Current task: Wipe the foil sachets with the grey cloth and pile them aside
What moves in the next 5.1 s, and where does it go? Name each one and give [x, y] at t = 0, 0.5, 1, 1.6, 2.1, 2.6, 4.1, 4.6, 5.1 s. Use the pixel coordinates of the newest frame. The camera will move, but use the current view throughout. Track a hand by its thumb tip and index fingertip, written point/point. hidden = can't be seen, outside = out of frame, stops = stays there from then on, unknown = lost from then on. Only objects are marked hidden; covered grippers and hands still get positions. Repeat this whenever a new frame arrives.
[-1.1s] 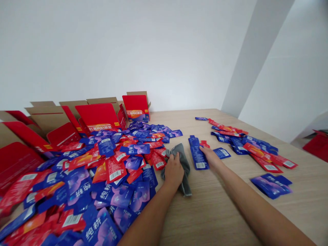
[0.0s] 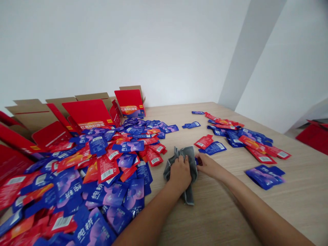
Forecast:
grey cloth: [187, 167] [177, 163] [178, 162] [183, 167] [186, 166] [190, 169] [184, 170] [179, 166] [178, 163]
blue foil sachet: [197, 162] [190, 163] [191, 162] [195, 163] [197, 162] [173, 159] [169, 157] [182, 139] hidden
left hand: [185, 168]/[186, 156] [180, 164]/[181, 155] [173, 159]/[175, 150] [180, 164]/[183, 155] [187, 167]/[189, 158] [193, 171]/[198, 161] [183, 166]/[187, 160] [177, 165]/[179, 159] [175, 162]/[177, 154]
right hand: [196, 166]/[194, 162] [193, 166]/[191, 160] [194, 165]/[194, 160] [202, 160]/[196, 156] [197, 162]/[194, 158] [201, 161]/[194, 156] [190, 164]/[185, 157] [183, 128]/[182, 123] [193, 148]/[195, 144]

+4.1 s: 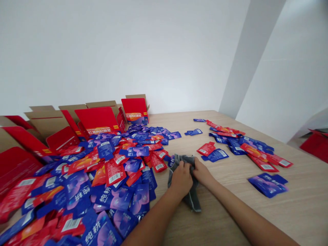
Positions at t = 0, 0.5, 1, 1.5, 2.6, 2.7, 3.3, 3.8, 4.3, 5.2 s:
grey cloth: [188, 176] [182, 172] [182, 169] [182, 166] [183, 169] [182, 170] [181, 164] [189, 176] [193, 175] [187, 175]
blue foil sachet: [173, 163] [185, 145] hidden hidden hidden hidden hidden hidden hidden hidden
red foil sachet: [206, 149] [206, 149] [202, 147] [194, 168] [195, 170] [194, 170] [200, 162] [199, 166] [203, 164] [172, 125]
left hand: [186, 171]/[190, 166] [180, 170]/[182, 165] [179, 167]/[180, 160] [180, 165]/[182, 157] [185, 172]/[187, 161] [184, 171]/[186, 160] [176, 159]/[177, 150] [189, 174]/[191, 163] [192, 173]/[196, 162] [187, 174]/[188, 163]
right hand: [193, 170]/[188, 163] [187, 134]/[186, 130] [196, 154]/[197, 150] [200, 163]/[195, 164] [199, 174]/[197, 169] [199, 173]/[197, 169] [205, 165]/[200, 164] [198, 169]/[194, 161] [198, 172]/[190, 162] [187, 130]/[185, 121]

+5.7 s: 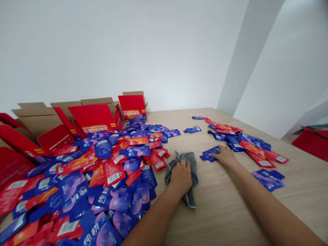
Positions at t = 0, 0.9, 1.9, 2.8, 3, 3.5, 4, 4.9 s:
grey cloth: [187, 172] [184, 171] [182, 166] [186, 169] [181, 168] [182, 168] [183, 168] [181, 165]
blue foil sachet: [212, 152] [195, 165] [202, 164] [197, 165] [195, 148] hidden hidden hidden
blue foil sachet: [207, 158] [152, 156] [158, 156] stops
blue foil sachet: [193, 130] [193, 130] [193, 130] [193, 130] [193, 130] [193, 130] [192, 130] [192, 157]
left hand: [187, 172]/[188, 161] [185, 170]/[185, 158] [176, 159]/[177, 152] [185, 169]/[187, 159] [179, 167]/[181, 157] [182, 168]/[182, 158] [183, 167]/[182, 157] [178, 163]/[180, 153]
right hand: [210, 153]/[217, 146] [195, 163]/[189, 153] [205, 165]/[205, 155] [198, 162]/[199, 164] [201, 145]/[204, 148] [174, 132]/[175, 126] [185, 136]/[185, 134] [192, 163]/[196, 158]

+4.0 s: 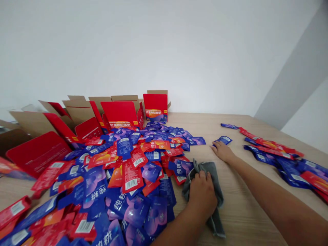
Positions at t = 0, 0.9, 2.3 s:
blue foil sachet: [222, 141] [222, 177] [224, 191]
left hand: [210, 187]/[207, 172] [203, 181]/[205, 168] [202, 182]/[203, 170]
right hand: [211, 146]/[211, 143] [220, 183]/[227, 178] [231, 197]/[221, 192]

